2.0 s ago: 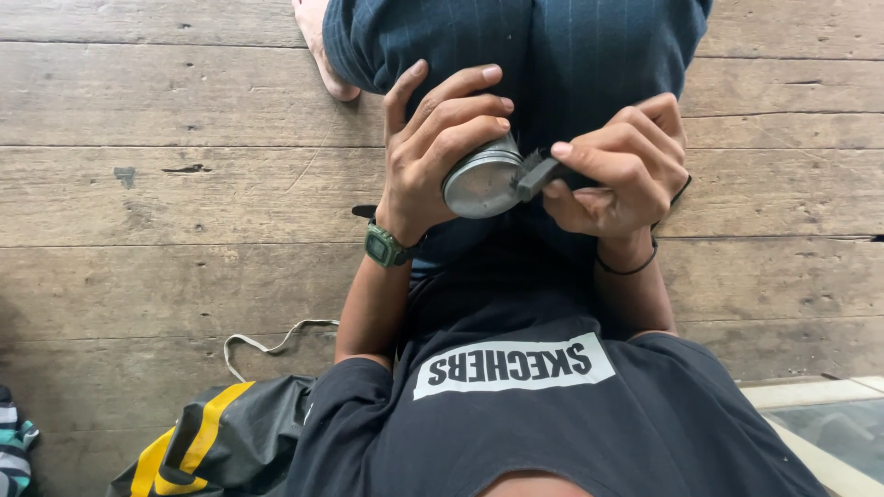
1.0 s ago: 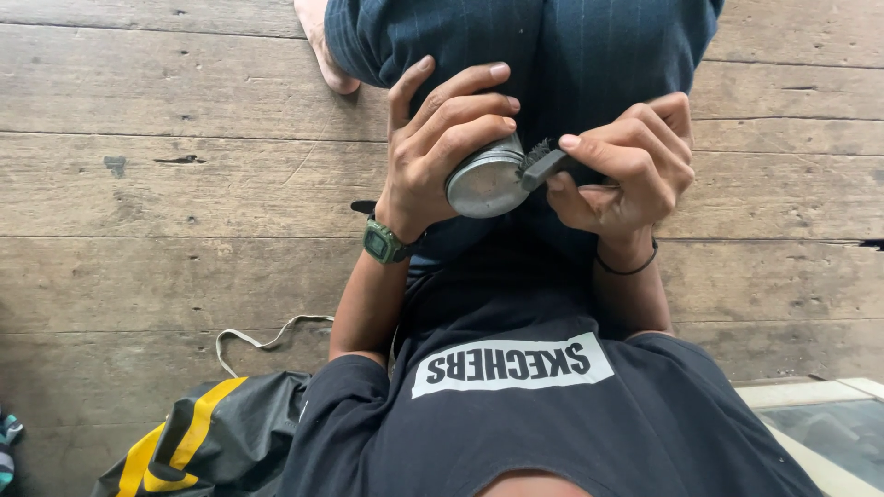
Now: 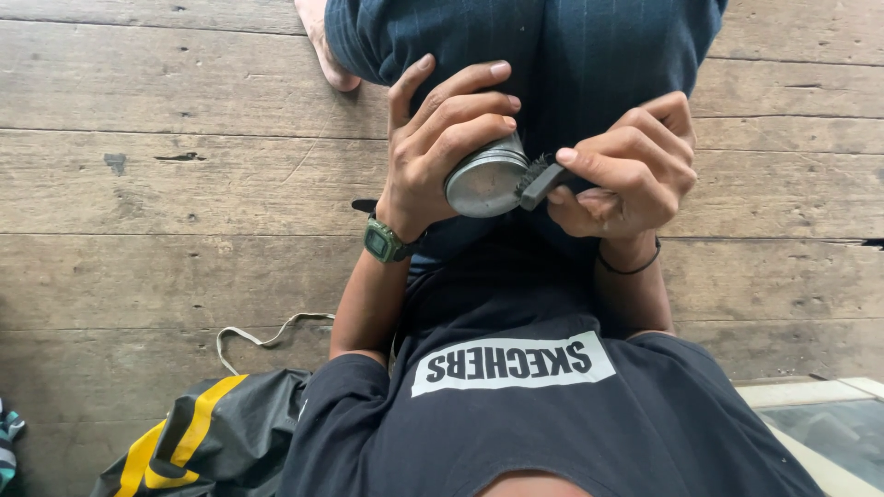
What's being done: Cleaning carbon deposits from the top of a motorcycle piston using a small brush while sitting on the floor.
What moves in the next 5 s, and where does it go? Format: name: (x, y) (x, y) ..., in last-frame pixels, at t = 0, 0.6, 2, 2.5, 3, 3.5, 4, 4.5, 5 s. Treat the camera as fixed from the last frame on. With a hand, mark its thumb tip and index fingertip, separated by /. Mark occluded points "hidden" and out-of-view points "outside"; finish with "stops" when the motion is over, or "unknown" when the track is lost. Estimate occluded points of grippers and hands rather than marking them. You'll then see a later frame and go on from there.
silver metal piston: (488, 178) (486, 178) (515, 160) (560, 108) (559, 108) (551, 105) (553, 106) (550, 113) (553, 115)
small black brush: (544, 182) (550, 171) (571, 179) (566, 162) (561, 161) (554, 161) (564, 155) (571, 156) (580, 154)
left hand: (507, 141)/(511, 128) (511, 146)/(510, 126) (541, 123)/(546, 105) (605, 106)/(586, 42) (594, 101)/(578, 43) (586, 95)/(568, 40) (593, 103)/(566, 39) (585, 104)/(565, 48) (579, 94)/(570, 50)
right hand: (555, 188)/(564, 151) (556, 182)/(572, 145) (576, 186)/(596, 151) (573, 166)/(599, 160) (572, 167)/(591, 157) (562, 168)/(583, 159) (574, 159)/(591, 150) (585, 163)/(600, 148) (588, 159)/(606, 153)

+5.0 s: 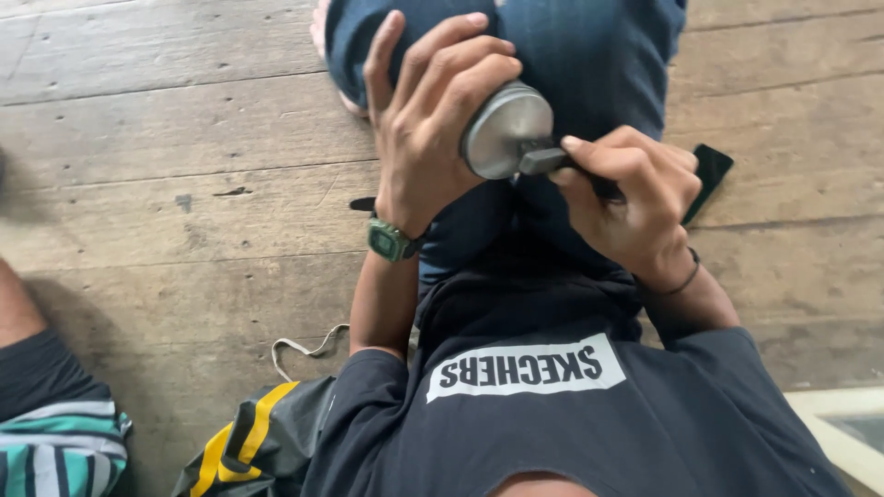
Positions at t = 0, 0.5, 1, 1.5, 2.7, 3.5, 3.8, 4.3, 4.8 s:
silver metal piston: (506, 130) (490, 151) (512, 164) (542, 167) (612, 160) stops
small black brush: (548, 160) (543, 174) (597, 149) (603, 182) (620, 212) (659, 182) (629, 205) (637, 204) (624, 212)
left hand: (524, 109)/(515, 68) (521, 144)/(502, 91) (543, 152)/(529, 108) (562, 136)/(566, 107) (657, 142)/(630, 107) (654, 137)/(624, 109) (655, 142)/(621, 110) (658, 143)/(616, 113) (651, 143)/(623, 112)
right hand: (555, 165)/(576, 157) (552, 174)/(573, 170) (603, 163)/(636, 149) (619, 193)/(642, 172) (640, 220)/(654, 198) (673, 189)/(688, 171) (644, 211)/(659, 193) (652, 207)/(664, 185) (640, 213)/(656, 203)

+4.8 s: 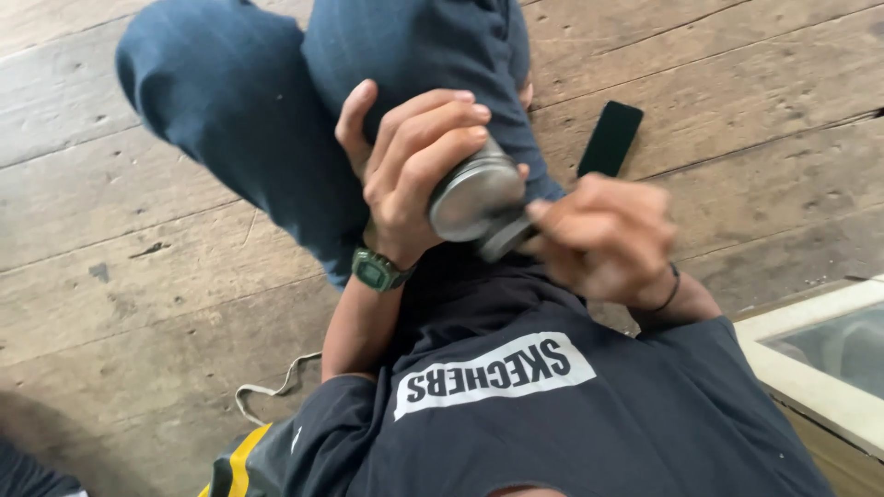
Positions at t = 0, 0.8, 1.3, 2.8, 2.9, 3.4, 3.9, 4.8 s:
small black brush: (510, 235) (540, 205) (547, 201) (702, 83) (703, 78) (617, 177) (553, 201) (497, 243)
right hand: (524, 234)/(539, 219) (547, 212)/(572, 196) (555, 205)/(580, 206) (708, 96)/(711, 87) (708, 88)/(712, 82) (639, 184)/(651, 176) (574, 202)/(588, 191) (518, 246)/(528, 224)

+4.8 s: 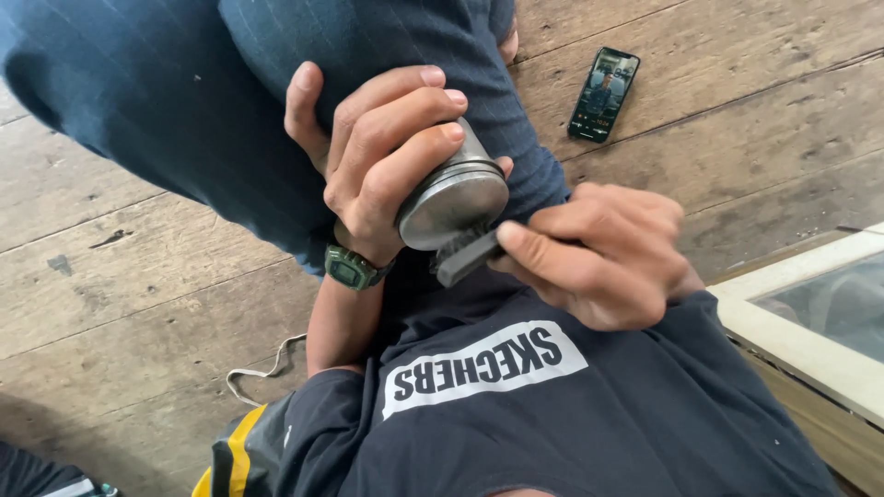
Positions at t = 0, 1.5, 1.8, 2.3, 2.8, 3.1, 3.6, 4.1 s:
small black brush: (471, 254) (496, 234) (496, 244) (517, 220) (514, 209) (475, 254) (480, 251) (491, 211)
left hand: (495, 162)/(453, 135) (495, 160)/(452, 133) (505, 160)/(453, 135) (500, 159)/(455, 136) (450, 172)/(453, 129) (473, 176)/(453, 138) (463, 185)/(456, 135) (450, 190)/(457, 138)
right hand: (496, 255)/(505, 232) (527, 244)/(530, 225) (521, 249)/(525, 229) (543, 227)/(551, 219) (552, 208)/(550, 194) (503, 245)/(504, 233) (499, 262)/(509, 226) (516, 199)/(517, 159)

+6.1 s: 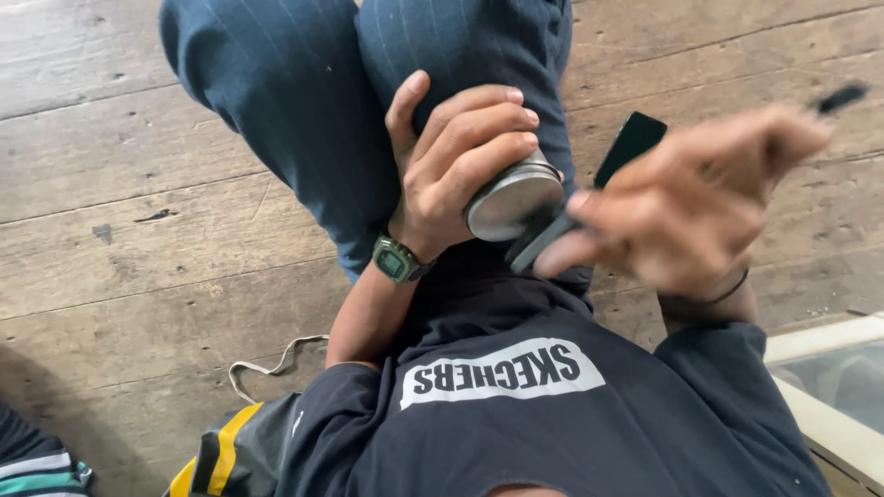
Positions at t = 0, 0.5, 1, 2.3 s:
small black brush: (546, 237) (550, 239) (563, 218) (540, 237)
left hand: (546, 170)/(531, 139) (535, 176)/(532, 141) (527, 179)/(529, 139) (528, 171)/(532, 143)
right hand: (763, 102)/(639, 157) (723, 187)/(694, 158) (566, 246)/(606, 175) (590, 199)/(619, 206)

